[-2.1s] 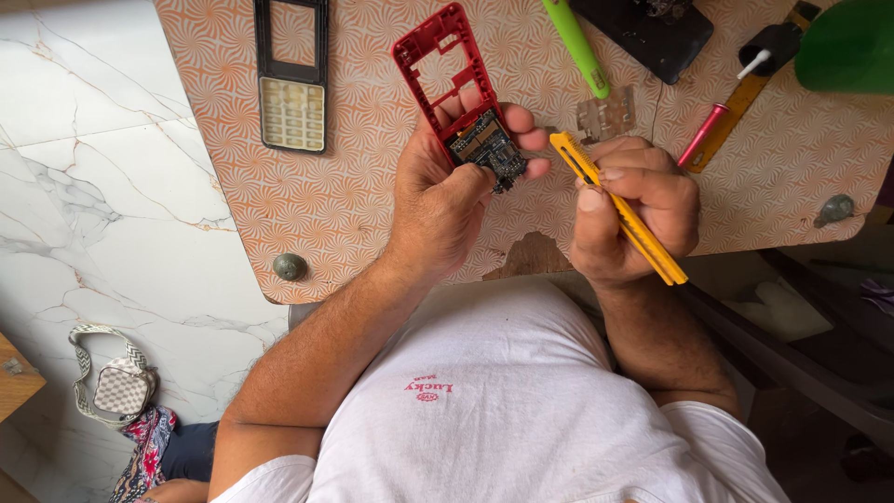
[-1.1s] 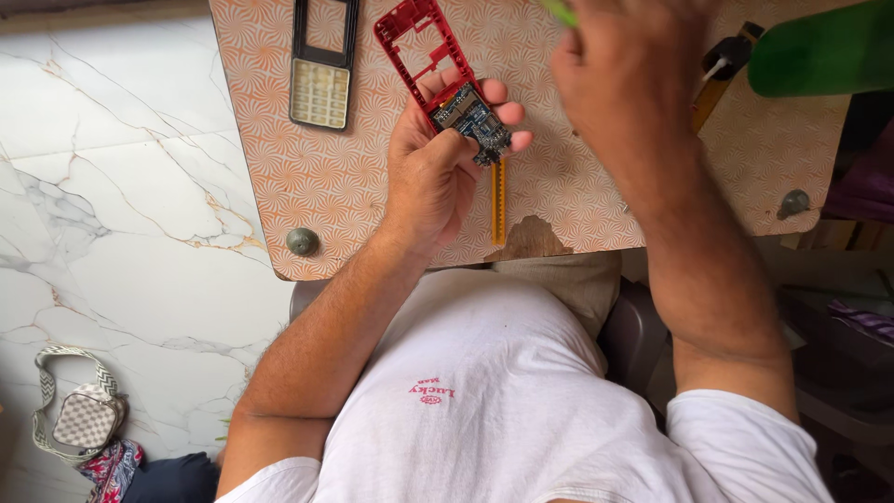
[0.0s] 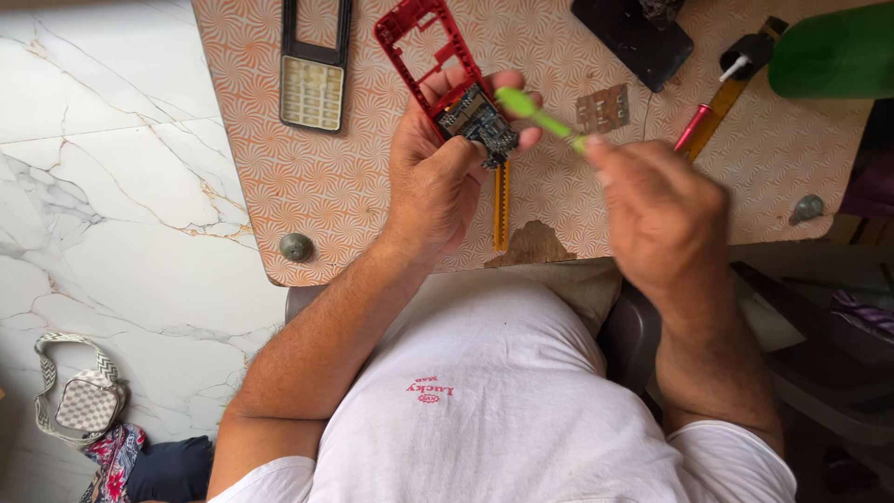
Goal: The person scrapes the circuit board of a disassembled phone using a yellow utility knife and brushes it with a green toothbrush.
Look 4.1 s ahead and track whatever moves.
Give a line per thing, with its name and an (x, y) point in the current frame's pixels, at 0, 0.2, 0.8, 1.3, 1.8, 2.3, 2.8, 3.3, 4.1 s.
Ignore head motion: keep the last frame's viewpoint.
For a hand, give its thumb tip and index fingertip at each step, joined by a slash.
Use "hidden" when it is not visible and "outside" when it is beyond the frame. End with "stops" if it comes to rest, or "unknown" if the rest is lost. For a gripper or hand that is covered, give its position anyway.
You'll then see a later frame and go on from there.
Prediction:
red phone frame with circuit board: (446, 81) (448, 84) (422, 71) (425, 71) (466, 71) (472, 74) (484, 79) stops
yellow utility knife: (501, 183) (501, 183) (501, 183) (545, 153) (676, 192) (630, 182) (609, 197) (599, 199) (590, 197)
green toothbrush: (584, 144) (566, 167) (586, 89) (604, 53) stops
left hand: (481, 153)/(479, 70) (481, 148)/(476, 71) (464, 136)/(449, 53) (460, 146)/(448, 56) (485, 153)/(495, 71) (492, 154)/(506, 76) (499, 158)/(507, 75) (507, 154)/(513, 69) (504, 157)/(511, 65)
right hand: (605, 169)/(591, 140) (597, 169)/(582, 145) (601, 116)/(610, 92) (546, 171)/(539, 150) (633, 171)/(638, 156) (606, 171)/(614, 145) (584, 164)/(598, 151) (568, 161)/(585, 149) (562, 157)/(578, 146)

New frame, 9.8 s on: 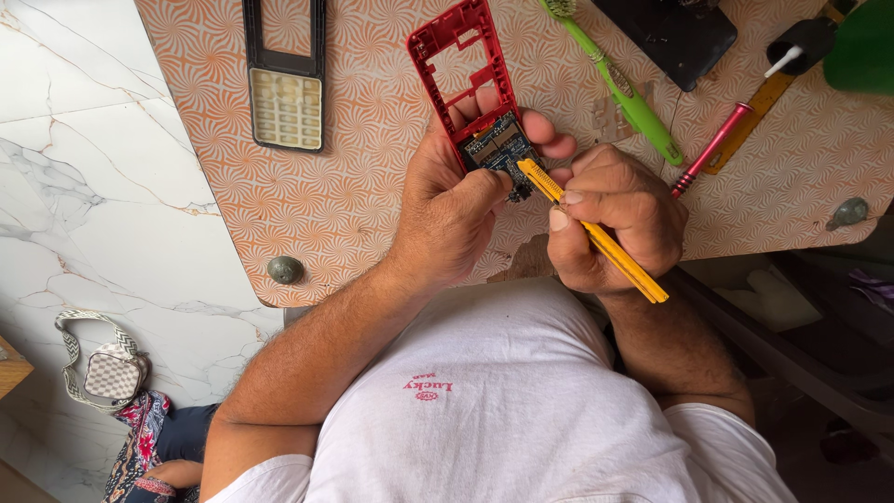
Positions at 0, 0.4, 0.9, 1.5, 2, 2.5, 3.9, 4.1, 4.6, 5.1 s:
yellow utility knife: (591, 229) (591, 227) (593, 227) (598, 223) (600, 224) (604, 222) (652, 191) (664, 174) stops
right hand: (560, 205)/(581, 194) (561, 205)/(583, 194) (563, 201)/(585, 190) (566, 198)/(587, 188) (567, 200)/(587, 190) (571, 197)/(593, 189) (605, 183)/(617, 168) (613, 172)/(620, 157) (607, 170)/(612, 161) (605, 174)/(612, 163)

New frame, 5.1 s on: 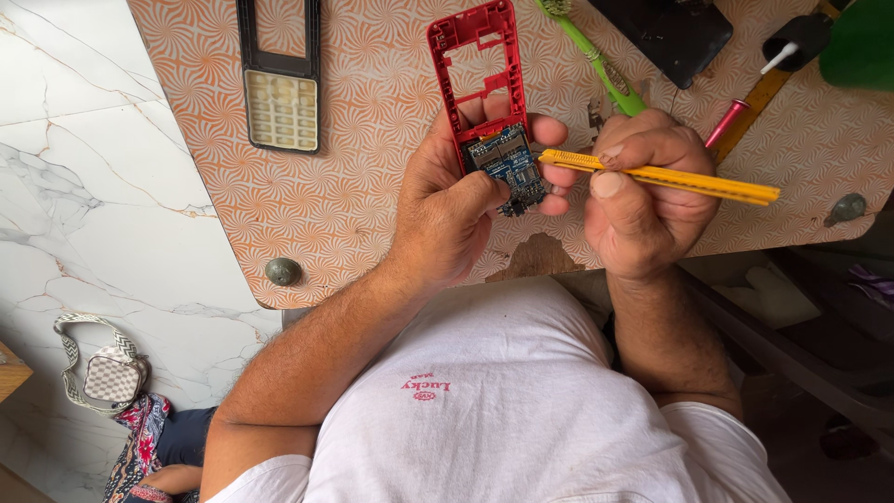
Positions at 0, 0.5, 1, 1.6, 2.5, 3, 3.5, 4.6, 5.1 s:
yellow utility knife: (657, 176) (649, 183) (652, 185) (653, 184) (618, 214) (618, 212) (618, 208) (629, 214) (622, 215)
right hand: (604, 172)/(610, 161) (599, 174)/(608, 162) (600, 175)/(607, 164) (601, 175)/(611, 164) (578, 189)/(594, 180) (576, 189)/(592, 180) (574, 185)/(592, 180) (589, 188)/(615, 179) (575, 192)/(596, 184)

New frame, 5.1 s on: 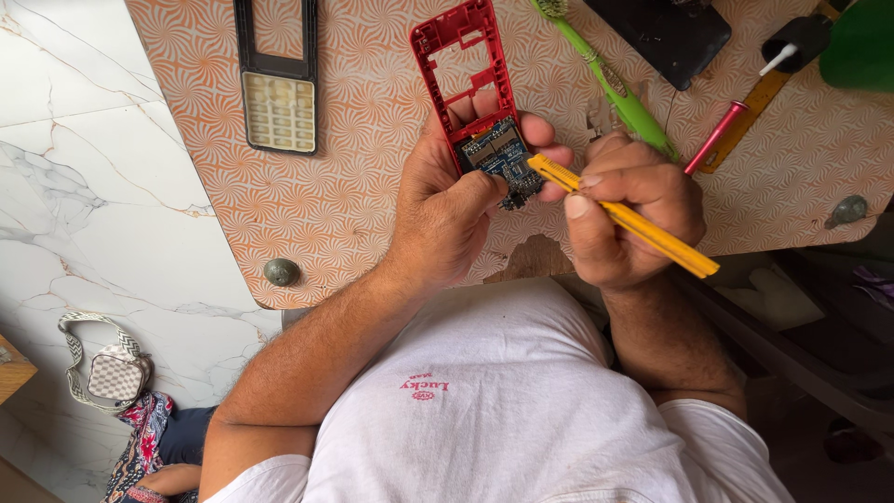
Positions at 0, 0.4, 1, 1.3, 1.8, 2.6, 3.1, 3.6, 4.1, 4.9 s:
yellow utility knife: (622, 215) (619, 221) (615, 218) (616, 216) (602, 219) stops

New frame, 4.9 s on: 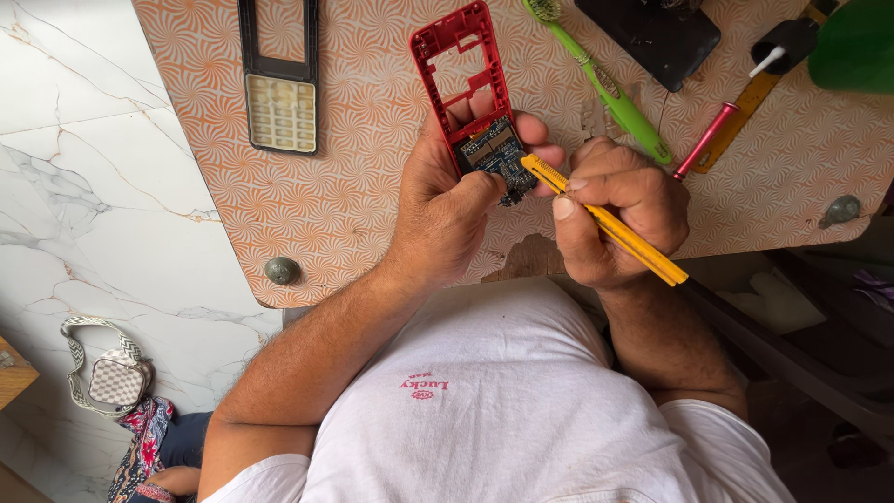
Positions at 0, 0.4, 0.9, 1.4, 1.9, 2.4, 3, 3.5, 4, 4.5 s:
red phone frame with circuit board: (472, 105) (471, 102) (472, 104) (471, 101) (473, 100) (453, 96) (433, 116) (440, 124) (463, 121) (468, 117)
yellow utility knife: (603, 218) (602, 210) (604, 215) (602, 214) (601, 219) (639, 177) (499, 154) stops
green toothbrush: (599, 77) (599, 77) (599, 77) (599, 77) (599, 77) (599, 77) (592, 96) (643, 154) (590, 190) (593, 179)
left hand: (495, 185)/(497, 92) (492, 183)/(493, 92) (493, 182)/(496, 91) (493, 180)/(495, 96) (495, 183)/(496, 95) (481, 175)/(472, 88) (461, 189)/(454, 104) (459, 205)/(465, 115) (472, 191)/(480, 98) (477, 194)/(489, 98)
right hand: (566, 189)/(586, 183) (565, 185)/(584, 179) (565, 188)/(584, 181) (563, 188)/(581, 181) (564, 191)/(583, 185) (607, 156)/(636, 151) (611, 108)/(626, 99) (616, 163)/(652, 152) (603, 175)/(595, 185) (609, 168)/(601, 183)

